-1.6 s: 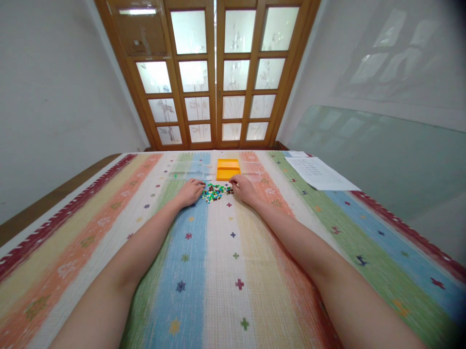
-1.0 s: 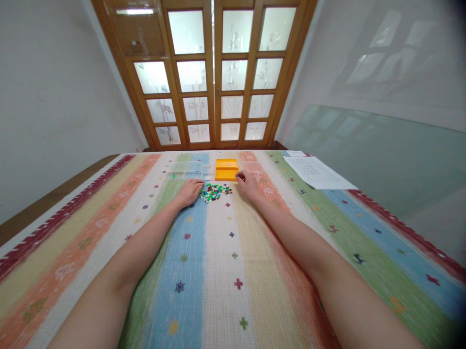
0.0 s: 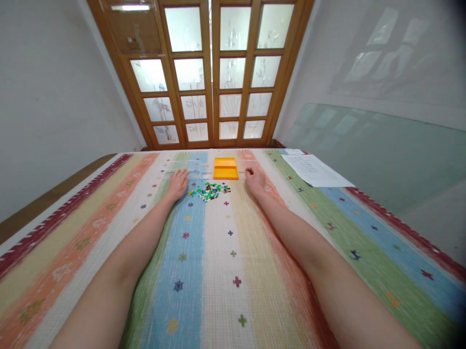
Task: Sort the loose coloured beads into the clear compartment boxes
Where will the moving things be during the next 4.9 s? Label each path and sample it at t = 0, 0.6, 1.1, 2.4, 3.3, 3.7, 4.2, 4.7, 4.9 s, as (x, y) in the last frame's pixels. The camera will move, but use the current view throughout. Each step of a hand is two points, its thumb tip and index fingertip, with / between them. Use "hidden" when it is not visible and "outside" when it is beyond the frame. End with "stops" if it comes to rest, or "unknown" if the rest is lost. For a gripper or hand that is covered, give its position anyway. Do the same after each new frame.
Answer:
left hand: (187, 179)/(190, 173) (190, 194)/(193, 193) (196, 189)/(197, 189) (204, 175)/(206, 170) (195, 182)/(195, 184) (199, 188)/(199, 188) (199, 184)/(202, 184) stops
right hand: (248, 173)/(245, 171) (244, 174)/(242, 171) (239, 177)/(235, 174) (235, 179)/(231, 178) (232, 181)/(229, 182) (224, 191)/(222, 191) (229, 182)/(227, 183) (236, 178)/(233, 177) (236, 177)/(232, 174)

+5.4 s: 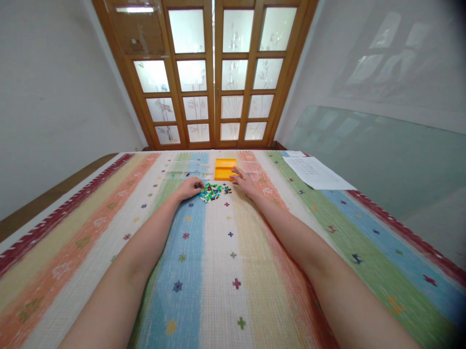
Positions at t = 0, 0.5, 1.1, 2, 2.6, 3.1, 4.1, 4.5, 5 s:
left hand: (201, 190)/(204, 190) (202, 184)/(202, 184) (202, 177)/(204, 175) (201, 184)/(204, 184) (198, 184)/(204, 183) (173, 177)/(176, 170) (221, 194)/(227, 191) (224, 198)/(230, 196) (224, 196)/(230, 198)
right hand: (233, 177)/(232, 166) (233, 180)/(230, 173) (233, 179)/(230, 174) (234, 180)/(230, 176) (233, 180)/(229, 178) (233, 180)/(229, 178) (236, 183)/(231, 184) stops

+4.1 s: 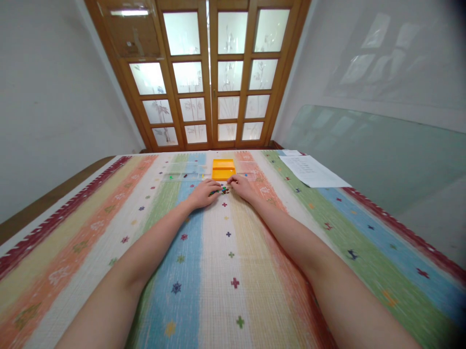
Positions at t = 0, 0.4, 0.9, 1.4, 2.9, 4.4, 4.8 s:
left hand: (219, 194)/(225, 191) (222, 198)/(228, 197) (222, 197)/(227, 198) (221, 196)/(226, 197) (189, 178)/(193, 174) (203, 184)/(207, 185) (203, 185)/(207, 185)

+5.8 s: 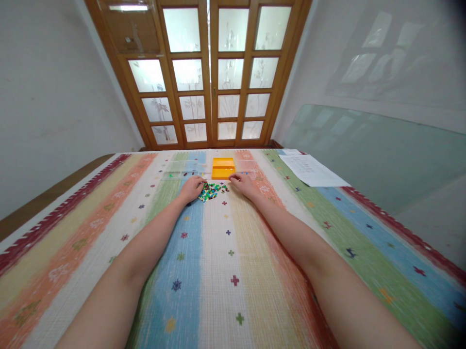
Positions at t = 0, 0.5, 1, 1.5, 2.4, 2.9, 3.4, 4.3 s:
left hand: (203, 184)/(208, 185) (210, 187)/(214, 187) (220, 195)/(225, 192) (220, 195)/(225, 192) (222, 191)/(225, 191) (222, 191)/(225, 192) (215, 183)/(220, 182) (197, 183)/(199, 183)
right hand: (233, 179)/(229, 179) (224, 189)/(221, 189) (229, 185)/(225, 186) (229, 185)/(225, 187) (232, 182)/(228, 184) (230, 184)/(226, 186) (229, 186)/(225, 188) (225, 188)/(223, 189)

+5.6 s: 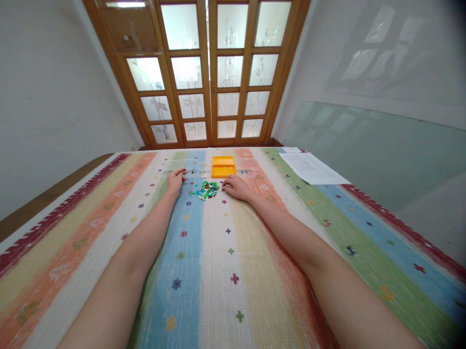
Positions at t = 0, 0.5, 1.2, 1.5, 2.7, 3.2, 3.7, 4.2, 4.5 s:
left hand: (184, 174)/(185, 169) (188, 176)/(192, 173) (196, 180)/(201, 179) (201, 182)/(206, 182) (203, 184)/(209, 184) (207, 187)/(213, 186) (207, 188)/(214, 188) (199, 178)/(205, 174) (184, 173)/(186, 166)
right hand: (224, 187)/(223, 188) (223, 188)/(221, 188) (222, 188)/(220, 189) (232, 179)/(229, 178) (233, 179)/(232, 178) (248, 171)/(244, 167) stops

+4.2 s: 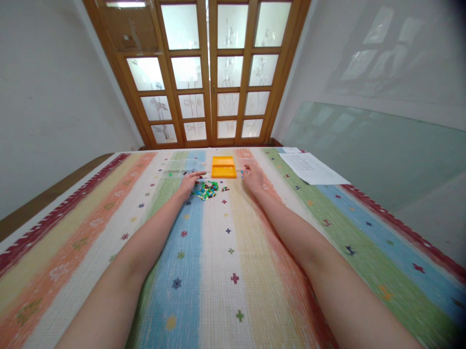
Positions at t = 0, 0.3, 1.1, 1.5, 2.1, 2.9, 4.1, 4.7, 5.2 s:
left hand: (199, 178)/(206, 174) (184, 173)/(186, 166) (182, 175)/(186, 173) (195, 186)/(196, 185) (196, 185)/(197, 185) (167, 173)/(166, 172) (181, 175)/(185, 173) (191, 180)/(195, 179) (197, 183)/(201, 182)
right hand: (245, 170)/(244, 166) (245, 171)/(243, 167) (239, 174)/(236, 171) (237, 176)/(233, 174) (235, 177)/(231, 177) (228, 181)/(226, 181) (227, 184)/(223, 184) (221, 191)/(216, 189) (216, 192)/(210, 189)

